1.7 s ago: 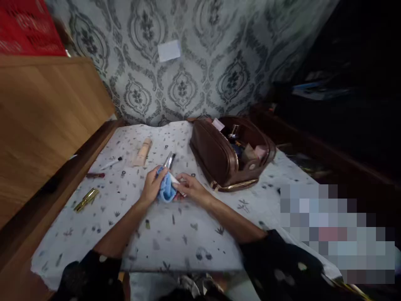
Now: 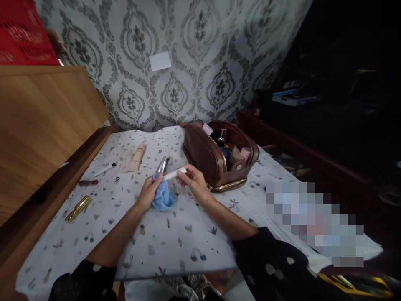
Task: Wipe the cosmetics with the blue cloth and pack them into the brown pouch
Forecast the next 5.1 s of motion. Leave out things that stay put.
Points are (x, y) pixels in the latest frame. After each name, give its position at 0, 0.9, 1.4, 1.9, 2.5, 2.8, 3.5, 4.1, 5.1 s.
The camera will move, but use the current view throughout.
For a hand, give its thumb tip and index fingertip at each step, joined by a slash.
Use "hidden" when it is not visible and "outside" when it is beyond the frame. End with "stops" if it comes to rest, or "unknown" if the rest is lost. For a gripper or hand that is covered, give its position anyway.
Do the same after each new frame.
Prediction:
blue cloth: (163, 196) (200, 176) (209, 170) (205, 174) (204, 176) (204, 175) (206, 174) (207, 173) (169, 197)
slim white cosmetic stick: (175, 174) (215, 149) (243, 132) (239, 133) (236, 135) (235, 138) (232, 139) (226, 140) (224, 139)
left hand: (164, 173)/(167, 177) (203, 147)/(203, 155) (222, 146)/(226, 148) (217, 153)/(223, 147) (215, 155)/(221, 147) (215, 155)/(221, 147) (214, 157)/(219, 149) (214, 156)/(219, 148) (174, 183)/(176, 183)
right hand: (177, 170)/(180, 173) (236, 136)/(226, 140) (252, 120)/(249, 123) (234, 131)/(235, 129) (242, 130)/(242, 132) (243, 137)/(245, 141) (240, 132)/(236, 130) (234, 130)/(232, 135) (189, 183)/(198, 194)

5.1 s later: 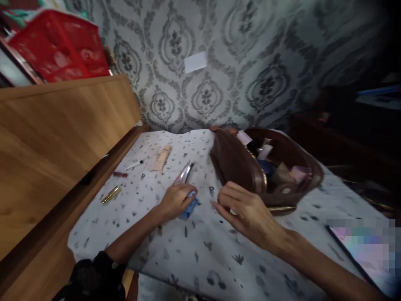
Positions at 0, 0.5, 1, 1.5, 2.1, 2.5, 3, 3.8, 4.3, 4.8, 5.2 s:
blue cloth: (189, 207) (154, 193) (168, 191) (185, 189) (194, 201) (194, 201) (190, 198) (197, 203) (187, 197) stops
white tube with black cap: (133, 165) (133, 165) hidden hidden (196, 190) (195, 186) (196, 186) (201, 200) (203, 213) (202, 208) (203, 207)
left hand: (196, 193)/(199, 193) (151, 181)/(153, 180) unknown
right hand: (214, 199)/(223, 212) (181, 197)/(181, 202) (185, 203)/(182, 205) (195, 182)/(192, 182) (210, 181)/(204, 188) (204, 186)/(204, 190) (211, 184)/(209, 185) (204, 186)/(204, 197) (192, 204)/(195, 198) (193, 199)/(197, 202) (196, 196)/(195, 200)

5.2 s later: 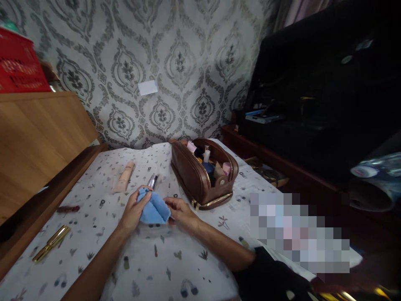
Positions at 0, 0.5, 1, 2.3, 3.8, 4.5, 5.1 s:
blue cloth: (154, 209) (149, 201) (155, 213) (147, 201) (147, 201) (156, 210) (156, 221)
white tube with black cap: (170, 216) (167, 201) (154, 191) (164, 199) (164, 198) (154, 193) (165, 200)
left hand: (151, 192)/(151, 192) (144, 187)/(143, 188) (159, 198)/(158, 197) (146, 187)/(144, 188) (145, 186)/(144, 187) (158, 198)/(159, 194) (165, 212)/(161, 208)
right hand: (158, 205)/(160, 211) (161, 199)/(163, 208) (159, 202)/(164, 213) (161, 200)/(165, 207) (166, 192)/(167, 200) (164, 196)/(165, 205) (162, 200)/(165, 202)

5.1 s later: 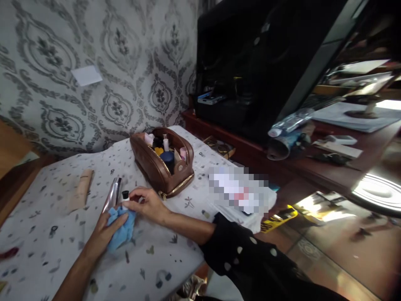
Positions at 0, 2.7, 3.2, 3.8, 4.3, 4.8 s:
blue cloth: (121, 227) (156, 182) stops
white tube with black cap: (126, 202) (196, 132) (177, 127) (159, 145) (156, 151) (156, 151)
left hand: (129, 214)/(127, 211) (144, 181)/(161, 160) (150, 179)/(160, 163) (148, 181)/(160, 165) (149, 180)/(160, 163) (151, 176)/(160, 163)
right hand: (117, 206)/(126, 204) (197, 137)/(192, 135) (177, 133)/(173, 129) (159, 148)/(157, 146) (159, 152)/(158, 154) (161, 143)/(164, 150)

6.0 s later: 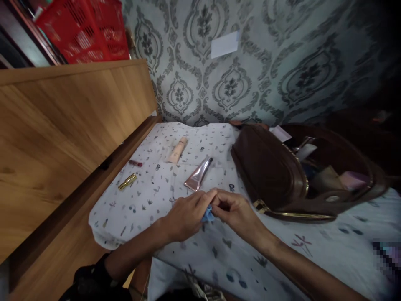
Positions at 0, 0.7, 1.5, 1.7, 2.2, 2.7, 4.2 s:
blue cloth: (208, 215) (137, 187) (209, 198) (202, 189) (203, 186) (200, 184) (194, 190)
gold mascara tube: (128, 181) hidden hidden (212, 187) (217, 183) (209, 185) (203, 181)
left hand: (203, 215)/(217, 190) (131, 182)/(129, 180) (208, 184)/(214, 181) (198, 177)/(201, 166) (198, 173)/(202, 172) (196, 171)/(198, 176) (202, 176)/(203, 175)
right hand: (207, 203)/(221, 213) (199, 192)/(205, 202) (218, 182)/(217, 188) (214, 186)/(212, 186) (221, 186)/(220, 183) (218, 188)/(214, 185) (216, 190)/(209, 191)

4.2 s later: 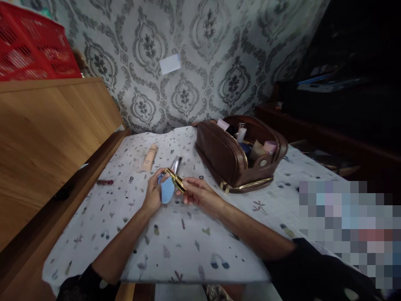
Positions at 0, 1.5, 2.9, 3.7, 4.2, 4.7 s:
blue cloth: (166, 190) (178, 199) hidden (174, 188) (188, 190) (206, 186)
gold mascara tube: (176, 181) (182, 180) (180, 180) (179, 171) (191, 164) (219, 164)
left hand: (170, 174)/(172, 173) (186, 185)/(185, 192) unknown
right hand: (182, 181)/(179, 186) (182, 179)/(182, 177) (185, 176)/(188, 177) (186, 178)/(189, 184) (200, 174)/(196, 190) (232, 162)/(225, 165)

